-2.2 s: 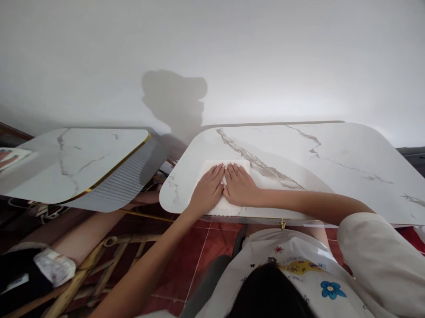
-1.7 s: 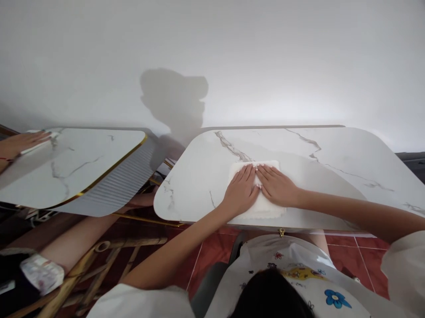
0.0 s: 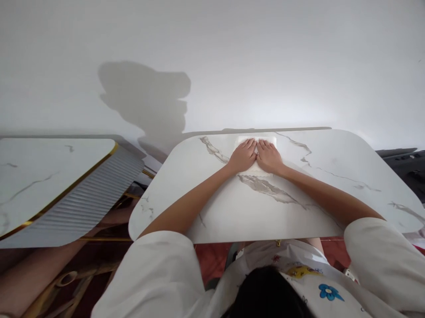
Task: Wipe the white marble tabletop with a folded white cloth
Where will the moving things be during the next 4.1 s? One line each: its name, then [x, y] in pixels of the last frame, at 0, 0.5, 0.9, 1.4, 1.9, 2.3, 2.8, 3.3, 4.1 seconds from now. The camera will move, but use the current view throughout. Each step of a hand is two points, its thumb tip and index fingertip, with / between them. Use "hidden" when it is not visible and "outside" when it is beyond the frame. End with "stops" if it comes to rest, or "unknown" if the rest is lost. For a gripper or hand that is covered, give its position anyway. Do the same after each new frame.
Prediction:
folded white cloth: [256, 155] [234, 195] [254, 220] [270, 181] [257, 144] [271, 138] [277, 157] [274, 193] [304, 178]
left hand: [255, 153]/[257, 142] [232, 193]/[234, 175] [253, 216]/[250, 193] [270, 178]/[268, 163] [256, 142]/[257, 133] [271, 135]/[272, 127] [277, 154]/[277, 143] [275, 190]/[275, 173] [304, 171]/[303, 160]
right hand: [258, 153]/[257, 142] [235, 194]/[235, 176] [258, 217]/[250, 195] [274, 177]/[268, 164] [260, 141]/[256, 134] [276, 135]/[272, 128] [281, 154]/[277, 144] [278, 193]/[272, 174] [309, 175]/[299, 161]

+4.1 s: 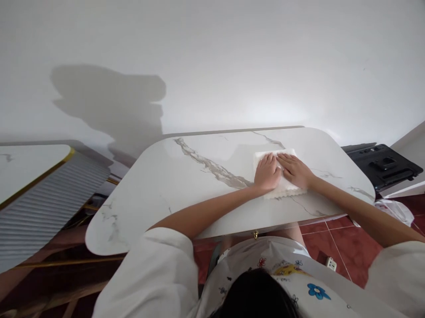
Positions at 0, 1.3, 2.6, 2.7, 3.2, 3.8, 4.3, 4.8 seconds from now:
folded white cloth: [279, 173] [273, 142] [306, 189] [305, 182] [280, 146] [288, 136] [297, 160] [311, 194]
left hand: [277, 166]/[278, 156] [275, 138]/[275, 130] [307, 186]/[301, 168] [307, 177]/[302, 162] [280, 141]/[281, 134] [290, 131]/[287, 126] [299, 154]/[297, 144] [314, 191]/[308, 174]
right hand: [283, 169]/[274, 157] [277, 139]/[275, 131] [309, 185]/[300, 169] [308, 177]/[299, 163] [282, 142]/[279, 135] [290, 132]/[286, 126] [300, 155]/[296, 145] [316, 192]/[307, 175]

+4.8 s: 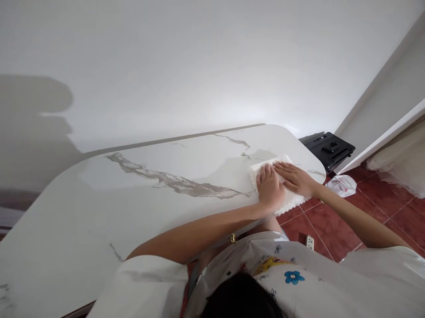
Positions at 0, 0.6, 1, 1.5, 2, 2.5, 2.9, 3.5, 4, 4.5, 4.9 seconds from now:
folded white cloth: [278, 185] [288, 163] [266, 147] [260, 133] [276, 135] [297, 151] [305, 171] [239, 205] [87, 269] [27, 243] [65, 191]
left hand: [279, 181]/[273, 166] [289, 158]/[283, 149] [267, 142]/[263, 135] [264, 129]/[260, 123] [279, 130]/[275, 124] [302, 147]/[297, 139] [309, 168]/[304, 156] [238, 203]/[240, 184] [75, 269]/[104, 230] [5, 241]/[46, 211] [50, 187]/[74, 170]
right hand: [281, 182]/[271, 167] [290, 159]/[281, 150] [268, 143]/[261, 136] [263, 131]/[257, 125] [279, 131]/[273, 125] [301, 147]/[295, 140] [309, 167]/[300, 156] [240, 204]/[232, 180] [80, 273]/[84, 236] [4, 247]/[29, 211] [50, 189]/[65, 169]

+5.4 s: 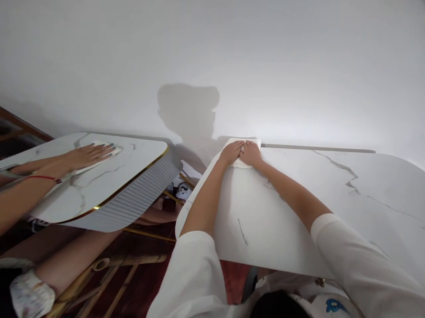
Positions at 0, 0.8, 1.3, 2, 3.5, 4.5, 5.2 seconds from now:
folded white cloth: [242, 153] [225, 181] [215, 219] [249, 170] [251, 207] [287, 178] [283, 152]
left hand: [240, 148]/[246, 143] [220, 179]/[229, 168] [213, 216]/[221, 196] [247, 166]/[251, 158] [248, 203]/[253, 188] [287, 173]/[288, 163] [284, 149]/[286, 144]
right hand: [241, 151]/[244, 142] [220, 182]/[228, 167] [217, 223]/[219, 198] [250, 169]/[250, 157] [250, 208]/[254, 187] [289, 176]/[286, 164] [285, 151]/[284, 143]

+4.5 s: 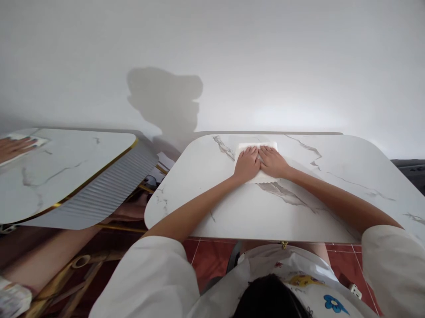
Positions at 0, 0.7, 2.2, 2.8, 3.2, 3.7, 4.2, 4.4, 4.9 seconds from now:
folded white cloth: [258, 163] [257, 139] [272, 209] [279, 157] [280, 142] [290, 159] [282, 198] [291, 214] [312, 182]
left hand: [257, 158]/[260, 149] [258, 135]/[260, 130] [270, 206]/[275, 186] [278, 153]/[279, 144] [280, 137]/[283, 132] [289, 155]/[292, 146] [279, 194]/[284, 178] [285, 211]/[293, 190] [311, 177]/[311, 165]
right hand: [260, 161]/[258, 149] [259, 138]/[259, 130] [276, 210]/[273, 188] [279, 156]/[277, 145] [281, 140]/[280, 133] [291, 157]/[291, 146] [283, 199]/[281, 178] [293, 217]/[289, 189] [314, 182]/[309, 165]

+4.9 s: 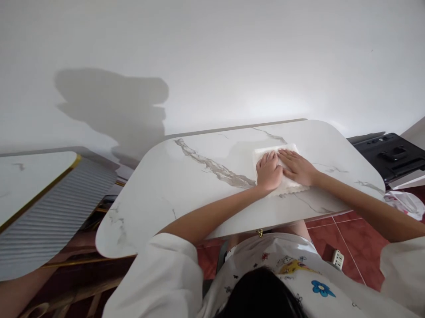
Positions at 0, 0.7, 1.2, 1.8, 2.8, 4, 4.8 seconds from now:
folded white cloth: [280, 170] [264, 133] [280, 146] [274, 195] [290, 144] [303, 172] [323, 163]
left hand: [277, 166]/[277, 154] [264, 128]/[266, 124] [280, 141]/[281, 133] [273, 193]/[275, 175] [292, 140]/[292, 132] [305, 170]/[304, 156] [331, 162]/[326, 151]
right hand: [280, 170]/[275, 154] [266, 131]/[263, 123] [281, 145]/[278, 134] [277, 196]/[273, 175] [292, 139]/[288, 132] [306, 167]/[302, 153] [329, 160]/[321, 149]

